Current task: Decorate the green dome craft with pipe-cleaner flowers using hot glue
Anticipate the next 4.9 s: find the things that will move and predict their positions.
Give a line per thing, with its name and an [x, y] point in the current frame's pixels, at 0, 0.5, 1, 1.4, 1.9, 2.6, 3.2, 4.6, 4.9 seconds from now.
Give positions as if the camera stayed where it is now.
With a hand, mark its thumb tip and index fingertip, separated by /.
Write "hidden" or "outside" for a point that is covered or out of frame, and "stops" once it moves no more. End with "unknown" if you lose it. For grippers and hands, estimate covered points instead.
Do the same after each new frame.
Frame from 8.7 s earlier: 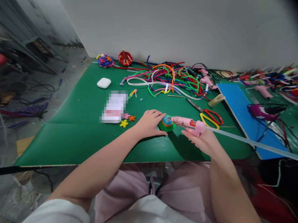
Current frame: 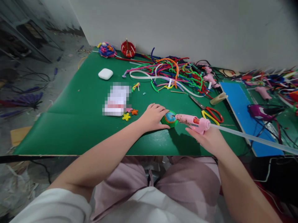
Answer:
pink hot glue gun: [195, 122] [199, 115] [198, 112] [201, 113] [204, 116] stops
small green pipe-cleaner flower: hidden hidden [154, 112] [166, 104] hidden hidden [172, 114] stops
right hand: [188, 128]/[191, 129] [191, 120]/[192, 119] [197, 118]/[202, 113] [203, 115]/[206, 107] [175, 115]/[171, 111] [173, 118]/[171, 115] [177, 116]/[173, 114] [174, 117]/[173, 117] [174, 117]/[172, 117]

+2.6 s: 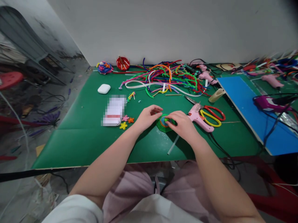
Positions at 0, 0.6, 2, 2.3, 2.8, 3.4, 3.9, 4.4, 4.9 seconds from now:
left hand: [162, 114]/[163, 111] [166, 120]/[167, 117] [166, 121]/[164, 121] [166, 121]/[165, 122] [162, 120]/[163, 120] [164, 122]/[165, 122] [164, 123]/[166, 122] [164, 121]/[165, 120] [165, 120]/[165, 121]

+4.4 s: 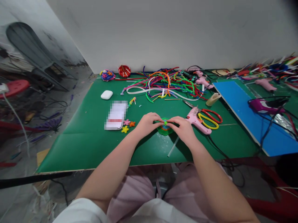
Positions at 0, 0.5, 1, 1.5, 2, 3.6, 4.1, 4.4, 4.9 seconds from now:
pink hot glue gun: [196, 120] [196, 120] [196, 120] [196, 120] [193, 116] [223, 109] [218, 111] [216, 111] [214, 111]
left hand: [164, 124]/[164, 123] [165, 124]/[165, 124] [165, 124]/[165, 124] [165, 123]/[165, 124] [171, 138]/[172, 113] unknown
right hand: [168, 124]/[165, 122] [167, 124]/[165, 124] [166, 124]/[166, 124] [167, 124]/[166, 123] [195, 119]/[194, 118] [220, 112]/[207, 114] [213, 111]/[203, 114] [210, 111]/[201, 114] [210, 113]/[199, 115]

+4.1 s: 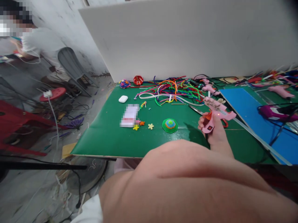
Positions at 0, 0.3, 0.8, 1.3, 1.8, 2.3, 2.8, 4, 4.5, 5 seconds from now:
pink hot glue gun: [217, 112] [214, 112] [212, 112] [205, 114] [203, 116] [198, 118] [195, 118] [194, 123] stops
pale yellow pipe-cleaner flower: [151, 126] [151, 126] [151, 126] [151, 126] [159, 121] [165, 116] [163, 116] [165, 117] stops
right hand: [212, 113]/[204, 115] [210, 113]/[203, 116] [209, 114]/[201, 116] [206, 118]/[195, 119] [203, 119]/[193, 122] [196, 122]/[188, 125] [193, 123]/[186, 126] [191, 128]/[188, 132] [190, 128]/[189, 134] [188, 128]/[189, 135]

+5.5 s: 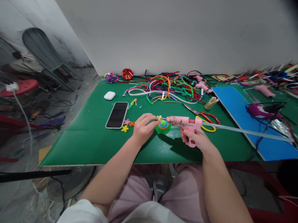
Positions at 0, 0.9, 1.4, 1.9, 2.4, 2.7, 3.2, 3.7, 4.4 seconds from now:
right hand: [181, 130]/[183, 136] [182, 131]/[185, 139] [181, 131]/[184, 139] [181, 131]/[185, 139] [181, 131]/[184, 138] [183, 130]/[184, 138] [182, 130]/[183, 137] [182, 130]/[184, 138] [188, 128]/[184, 133]

